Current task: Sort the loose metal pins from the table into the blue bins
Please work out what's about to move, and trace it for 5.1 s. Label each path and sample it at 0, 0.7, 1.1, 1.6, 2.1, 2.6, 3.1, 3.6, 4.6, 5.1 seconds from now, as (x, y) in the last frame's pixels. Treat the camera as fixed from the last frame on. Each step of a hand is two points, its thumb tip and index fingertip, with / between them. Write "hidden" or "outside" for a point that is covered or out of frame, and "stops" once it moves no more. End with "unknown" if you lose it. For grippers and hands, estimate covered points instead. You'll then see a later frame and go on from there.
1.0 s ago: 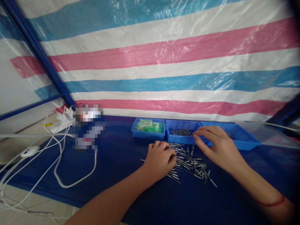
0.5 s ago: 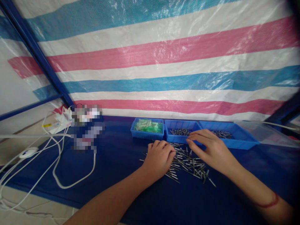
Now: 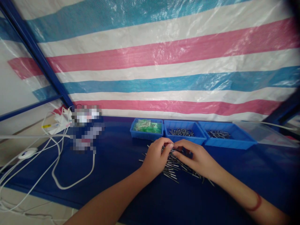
metal pin: hidden (178, 147) (178, 145) (178, 144) (182, 135) hidden hidden hidden hidden hidden
metal pin: hidden hidden hidden hidden hidden hidden hidden (174, 144) (192, 131) hidden
left hand: (171, 145)/(174, 146) (177, 148)/(177, 149) (177, 147)/(177, 149) (177, 148)/(177, 148) (176, 149)/(174, 143) (176, 158)/(175, 154) (172, 152)/(172, 154) (171, 145)/(173, 143) (177, 152)/(177, 149) (174, 156)/(174, 158)
right hand: (175, 153)/(172, 149) (178, 150)/(176, 151) (181, 146)/(181, 148) (182, 146)/(180, 146) (188, 141)/(185, 140) (219, 128)/(221, 130) (182, 147)/(182, 146) (177, 150)/(175, 153) (199, 131)/(197, 133) (226, 122)/(229, 122)

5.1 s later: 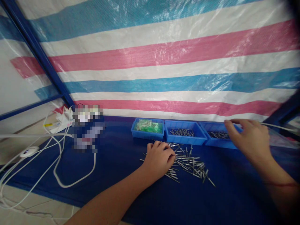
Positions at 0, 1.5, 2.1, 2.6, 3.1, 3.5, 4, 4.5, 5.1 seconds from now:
metal pin: hidden (174, 145) (187, 135) hidden hidden hidden hidden hidden hidden
left hand: (175, 156)/(175, 158) (173, 146)/(172, 141) (176, 151)/(177, 144) (174, 155)/(174, 154) (174, 151)/(174, 152) (176, 148)/(178, 149) (175, 148)/(177, 144) (177, 150)/(177, 151) (173, 152)/(173, 148)
right hand: (226, 122)/(230, 122) (178, 149)/(174, 151) (195, 135)/(193, 136) (227, 126)/(223, 126) (181, 151)/(178, 148) (177, 154)/(174, 151) (181, 144)/(179, 146) (181, 147)/(177, 145) (229, 126)/(231, 129)

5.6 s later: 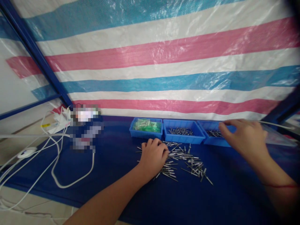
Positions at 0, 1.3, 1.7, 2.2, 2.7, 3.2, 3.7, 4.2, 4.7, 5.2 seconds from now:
metal pin: hidden hidden hidden hidden hidden (172, 144) (173, 143) (177, 144) (178, 145) hidden
left hand: (168, 151)/(167, 153) (172, 147)/(173, 148) (176, 150)/(176, 153) (173, 155)/(172, 149) (170, 151)/(170, 153) (171, 146)/(173, 144) (169, 142)/(170, 137) (175, 149)/(178, 150) (174, 148)/(174, 148) (173, 155)/(172, 151)
right hand: (221, 125)/(220, 126) (179, 147)/(179, 149) (180, 148)/(178, 145) (220, 124)/(221, 126) (219, 126)/(216, 130) (175, 153)/(173, 151) (177, 147)/(176, 151) (180, 144)/(179, 146) (180, 144)/(179, 147) (233, 123)/(234, 126)

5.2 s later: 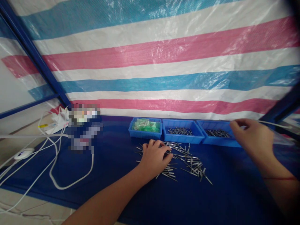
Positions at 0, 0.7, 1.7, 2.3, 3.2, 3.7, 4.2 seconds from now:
metal pin: hidden (173, 144) (189, 129) hidden hidden hidden hidden
metal pin: hidden hidden hidden hidden (177, 145) (199, 125) hidden
left hand: (173, 155)/(172, 151) (171, 146)/(170, 147) (178, 153)/(175, 144) (174, 156)/(174, 156) (175, 149)/(175, 148) (177, 153)/(175, 145) (173, 156)/(173, 156)
right hand: (233, 123)/(233, 126) (178, 148)/(176, 147) (196, 134)/(194, 134) (217, 127)/(218, 127) (179, 147)/(178, 148) (205, 128)/(205, 129) (199, 131)/(200, 132)

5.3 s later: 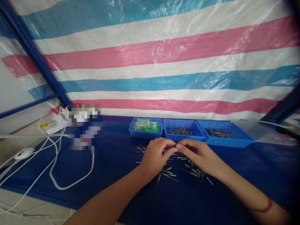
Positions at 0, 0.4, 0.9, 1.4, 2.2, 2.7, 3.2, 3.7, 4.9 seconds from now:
pile of metal pins: (178, 165) (178, 165) (178, 165) (178, 165) (176, 159) (178, 158) (185, 159) (177, 160) (177, 160)
left hand: (176, 150)/(176, 148) (175, 146)/(173, 141) (174, 145)/(174, 146) (175, 147)/(175, 146) (166, 194)/(163, 152) (177, 178)/(172, 152) (191, 170)/(181, 146) (175, 151)/(174, 143) (171, 145)/(171, 145)
right hand: (178, 149)/(178, 154) (178, 144)/(178, 153) (175, 149)/(174, 154) (180, 148)/(181, 148) (196, 169)/(192, 145) (186, 162)/(180, 155) (184, 150)/(179, 148) (177, 147)/(178, 148) (176, 144)/(175, 148)

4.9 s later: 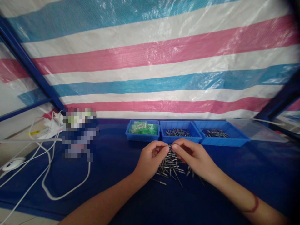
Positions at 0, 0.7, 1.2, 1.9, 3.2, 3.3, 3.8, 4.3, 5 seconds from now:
pile of metal pins: (172, 164) (179, 160) (178, 160) (178, 161) stops
metal pin: hidden hidden hidden hidden (174, 147) (187, 134) hidden hidden hidden
left hand: (168, 149)/(168, 148) (183, 190)/(181, 162) (182, 183)/(175, 166) (177, 164)/(176, 163) (170, 156)/(172, 151) (177, 165)/(177, 157) (178, 174)/(177, 171) (172, 157)/(173, 157) (174, 159)/(174, 162)
right hand: (173, 147)/(171, 152) (200, 129)/(200, 131) (193, 178)/(182, 165) (179, 173)/(177, 171) (180, 145)/(178, 147) (193, 134)/(191, 134) (219, 123)/(217, 124) (182, 153)/(176, 153) (176, 152)/(176, 156)

